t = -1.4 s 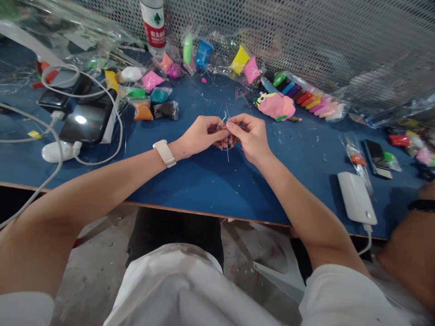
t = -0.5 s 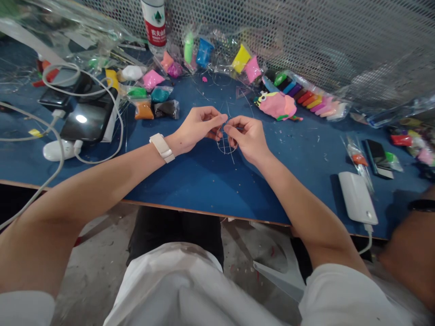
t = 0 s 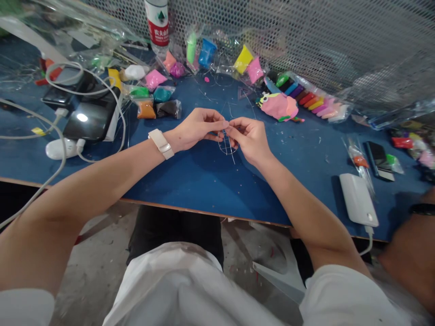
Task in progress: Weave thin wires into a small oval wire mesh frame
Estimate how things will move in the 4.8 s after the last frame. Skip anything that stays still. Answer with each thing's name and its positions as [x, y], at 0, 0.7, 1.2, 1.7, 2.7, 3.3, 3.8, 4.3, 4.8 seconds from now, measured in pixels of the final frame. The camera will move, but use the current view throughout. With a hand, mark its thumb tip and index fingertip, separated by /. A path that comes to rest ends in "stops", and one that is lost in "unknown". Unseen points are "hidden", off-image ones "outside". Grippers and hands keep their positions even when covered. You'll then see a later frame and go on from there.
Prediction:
left hand: [237, 123]/[224, 126] [235, 127]/[224, 127] [232, 129]/[222, 126] [228, 134]/[221, 127] [236, 115]/[226, 122] [231, 129]/[223, 127] [238, 125]/[230, 122] stops
right hand: [221, 126]/[226, 130] [221, 125]/[227, 128] [217, 130]/[228, 129] [217, 130]/[226, 129] [227, 120]/[231, 125] [225, 121]/[229, 129] [235, 115]/[233, 125] [231, 116]/[232, 125] [231, 120]/[232, 129]

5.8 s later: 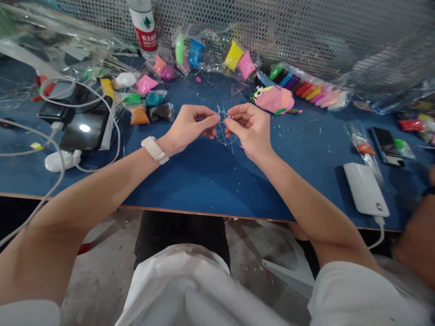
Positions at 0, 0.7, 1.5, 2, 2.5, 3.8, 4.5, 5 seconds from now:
small oval wire mesh frame: [225, 131] [225, 133] [224, 135] [223, 135] [220, 135] [221, 130] [220, 129] [217, 134]
left hand: [228, 114]/[219, 123] [226, 119]/[221, 125] [220, 120]/[221, 124] [224, 117]/[220, 128] [226, 116]/[220, 125] [230, 128]/[223, 126] [227, 124]/[220, 127] [227, 125]/[216, 132]
right hand: [218, 119]/[228, 115] [220, 116]/[226, 123] [215, 123]/[223, 126] [215, 123]/[224, 127] [218, 120]/[223, 123] [223, 116]/[226, 121] [222, 117]/[224, 115] [226, 119]/[223, 119]

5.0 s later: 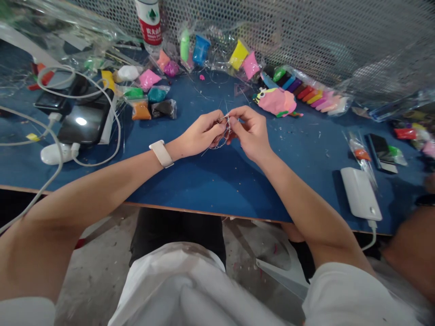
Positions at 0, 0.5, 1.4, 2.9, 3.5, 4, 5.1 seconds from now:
small oval wire mesh frame: [220, 133] [218, 135] [214, 141] [219, 135] [223, 125] [222, 125] [224, 129]
left hand: [231, 124]/[219, 131] [226, 126]/[218, 135] [221, 133]/[216, 141] [230, 128]/[221, 134] [222, 123]/[220, 128] [225, 123]/[221, 127] [228, 138]/[221, 134]
right hand: [230, 118]/[227, 118] [227, 121]/[228, 126] [222, 127]/[224, 131] [228, 125]/[232, 120] [224, 119]/[226, 121] [224, 116]/[226, 124] [228, 114]/[229, 120]

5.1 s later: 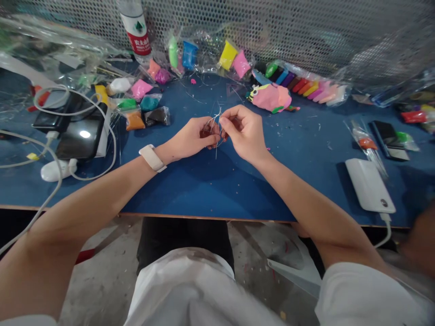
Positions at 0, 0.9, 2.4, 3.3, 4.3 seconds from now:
left hand: [222, 141]/[215, 138] [221, 134]/[214, 132] [221, 127]/[216, 126] [220, 130]/[221, 126] [223, 130]/[221, 125]
right hand: [219, 118]/[222, 122] [218, 118]/[222, 122] [215, 122]/[221, 123] [213, 121]/[226, 127] [217, 108]/[219, 129]

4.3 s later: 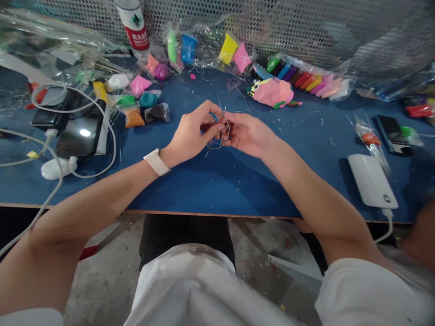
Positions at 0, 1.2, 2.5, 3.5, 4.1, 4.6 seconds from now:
left hand: [223, 126]/[221, 121] [223, 124]/[218, 115] [225, 119]/[217, 117] [225, 113]/[215, 111] [219, 111]/[220, 108] [222, 117]/[219, 113]
right hand: [218, 103]/[219, 125] [221, 108]/[223, 121] [221, 120]/[222, 121] [216, 118]/[222, 119] [218, 109]/[222, 119] [216, 108]/[224, 122]

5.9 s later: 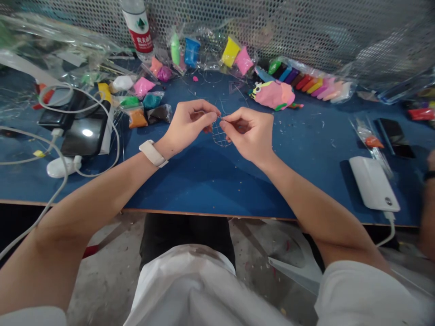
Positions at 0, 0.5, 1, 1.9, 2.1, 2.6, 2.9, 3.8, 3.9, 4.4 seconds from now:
small oval wire mesh frame: [222, 132] [222, 133] [221, 134] [225, 134] [225, 134] [226, 128] stops
left hand: [222, 109]/[217, 117] [224, 114]/[220, 118] [225, 110]/[219, 117] [220, 122]/[216, 118] [221, 118]/[217, 118] [222, 111]/[217, 117] [221, 111]/[218, 118] [226, 117]/[217, 120] stops

